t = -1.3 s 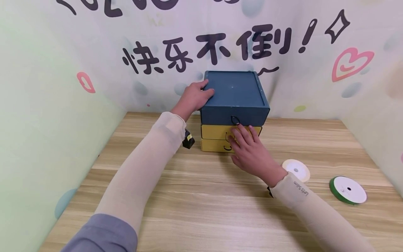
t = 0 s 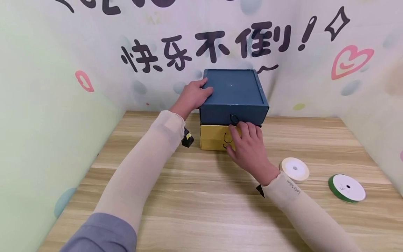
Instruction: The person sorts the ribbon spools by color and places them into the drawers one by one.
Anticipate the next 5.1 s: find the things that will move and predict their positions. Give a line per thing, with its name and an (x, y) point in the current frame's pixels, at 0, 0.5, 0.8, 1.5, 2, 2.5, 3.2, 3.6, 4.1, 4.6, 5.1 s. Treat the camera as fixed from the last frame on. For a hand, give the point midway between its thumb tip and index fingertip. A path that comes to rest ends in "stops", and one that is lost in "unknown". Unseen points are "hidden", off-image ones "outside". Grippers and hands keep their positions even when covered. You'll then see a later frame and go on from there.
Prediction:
yellow drawer with black loop handle: (225, 134) (226, 136) (228, 136) (229, 138) (230, 142) (231, 145) (231, 148) (232, 150) stops
right hand: (229, 135) (229, 138) (229, 142) (230, 150) (231, 159) (231, 165) (231, 172) (231, 176) (231, 180) (230, 182) (252, 167)

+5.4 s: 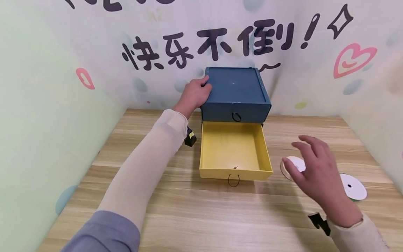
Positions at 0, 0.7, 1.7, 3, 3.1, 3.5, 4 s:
cream ribbon spool: (295, 167) (295, 167) (295, 169) (298, 159) (299, 158) (299, 151) (290, 146)
right hand: (287, 154) (291, 165) (289, 173) (292, 166) (293, 165) (294, 160) (289, 154)

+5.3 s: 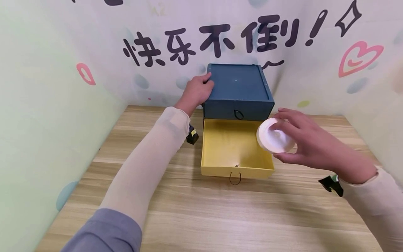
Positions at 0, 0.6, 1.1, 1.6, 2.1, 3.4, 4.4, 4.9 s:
cream ribbon spool: (275, 136) (260, 139) (252, 141) (249, 143) (244, 145) (232, 149) (231, 148) (232, 145)
right hand: (273, 144) (258, 146) (249, 147) (245, 148) (241, 150) (230, 152) stops

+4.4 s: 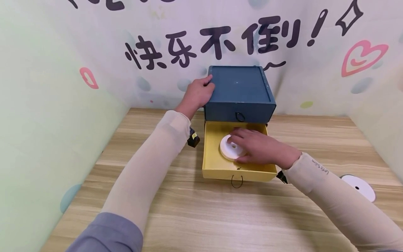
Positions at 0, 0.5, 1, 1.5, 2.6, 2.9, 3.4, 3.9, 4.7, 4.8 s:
yellow drawer with black loop handle: (237, 155) (237, 155) (237, 155) (237, 155) (236, 153) (236, 149) (235, 140) (234, 136) (232, 130) (232, 130)
right hand: (231, 153) (231, 153) (234, 152) (237, 159) (238, 148) (240, 142) (241, 125) (240, 117) (239, 112) (239, 112)

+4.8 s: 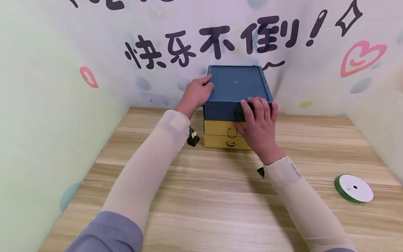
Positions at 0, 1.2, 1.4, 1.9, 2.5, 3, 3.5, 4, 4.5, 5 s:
right hand: (237, 112) (237, 156) (236, 156) (233, 153) (234, 156) (234, 157) (233, 159) (233, 161) (232, 153) (231, 154)

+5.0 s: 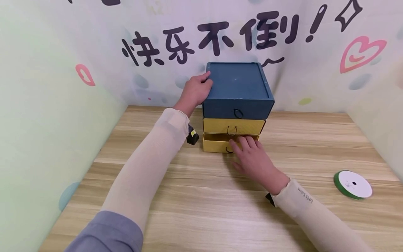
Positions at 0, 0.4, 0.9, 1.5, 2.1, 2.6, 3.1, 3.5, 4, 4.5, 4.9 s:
yellow drawer with black loop handle: (228, 143) (229, 145) (231, 148) (232, 153) (233, 160) stops
right hand: (231, 152) (232, 156) (233, 163) (233, 175) (236, 187) (237, 191) (259, 175) (311, 161) (341, 171) (345, 185) (344, 189)

